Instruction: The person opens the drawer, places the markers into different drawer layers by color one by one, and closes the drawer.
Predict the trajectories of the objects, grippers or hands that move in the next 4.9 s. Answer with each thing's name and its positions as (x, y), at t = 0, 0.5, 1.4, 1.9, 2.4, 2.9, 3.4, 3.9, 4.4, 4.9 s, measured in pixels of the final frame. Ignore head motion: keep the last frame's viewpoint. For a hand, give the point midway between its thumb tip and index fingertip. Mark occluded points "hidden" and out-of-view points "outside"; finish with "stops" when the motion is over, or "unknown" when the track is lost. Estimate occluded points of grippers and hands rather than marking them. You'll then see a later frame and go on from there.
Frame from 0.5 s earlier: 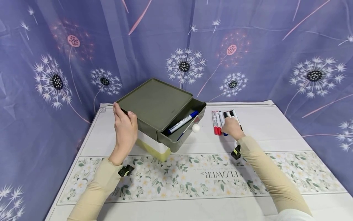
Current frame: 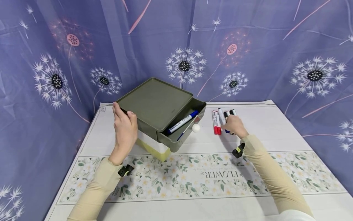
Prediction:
white marker with blue cap: (223, 120) (221, 115) (220, 109) (219, 104) (218, 102) (212, 97) (210, 95) (209, 99) (206, 102) (201, 107)
right hand: (227, 128) (224, 120) (224, 115) (223, 112) (223, 111) (221, 105) (219, 101) (218, 100) (216, 101) (215, 102)

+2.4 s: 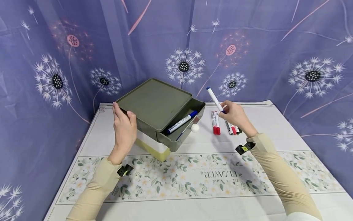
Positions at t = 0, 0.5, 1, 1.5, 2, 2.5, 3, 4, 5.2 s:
white marker with blue cap: (216, 101) (213, 96) (210, 95) (208, 98) (205, 102) (200, 106) (193, 113) (187, 123) (185, 124)
right hand: (222, 111) (220, 105) (218, 101) (217, 100) (215, 101) (214, 102) (207, 104) (199, 113) (199, 114)

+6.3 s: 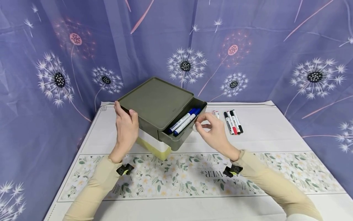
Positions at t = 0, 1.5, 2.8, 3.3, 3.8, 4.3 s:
olive green drawer with white knob: (186, 126) (184, 125) (182, 124) (181, 123) stops
right hand: (198, 123) (195, 126) (192, 126) (190, 125) (189, 124) (187, 123)

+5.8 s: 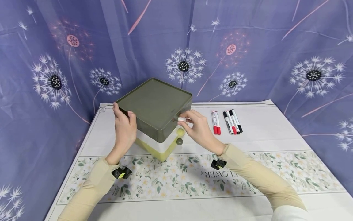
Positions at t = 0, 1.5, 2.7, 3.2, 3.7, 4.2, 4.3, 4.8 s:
right hand: (181, 122) (181, 132) (182, 133) (184, 134) (185, 135) (186, 136) stops

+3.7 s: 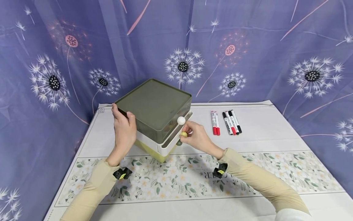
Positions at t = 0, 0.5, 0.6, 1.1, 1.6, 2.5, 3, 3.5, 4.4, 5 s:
right hand: (184, 135) (186, 136) (186, 136) (187, 137) (188, 137) (191, 139) (192, 140) (193, 141) (195, 142) (202, 131)

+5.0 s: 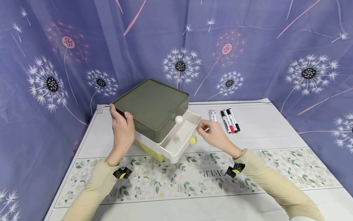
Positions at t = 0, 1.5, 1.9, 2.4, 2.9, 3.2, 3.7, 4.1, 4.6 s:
white marker with red cap: (215, 118) (215, 118) (215, 118) (213, 121) (215, 119) (215, 118) (213, 115) (210, 114) (207, 110)
right hand: (200, 130) (215, 123) (217, 125) (219, 129) (219, 128) (219, 128) (218, 128) (218, 127) (215, 122)

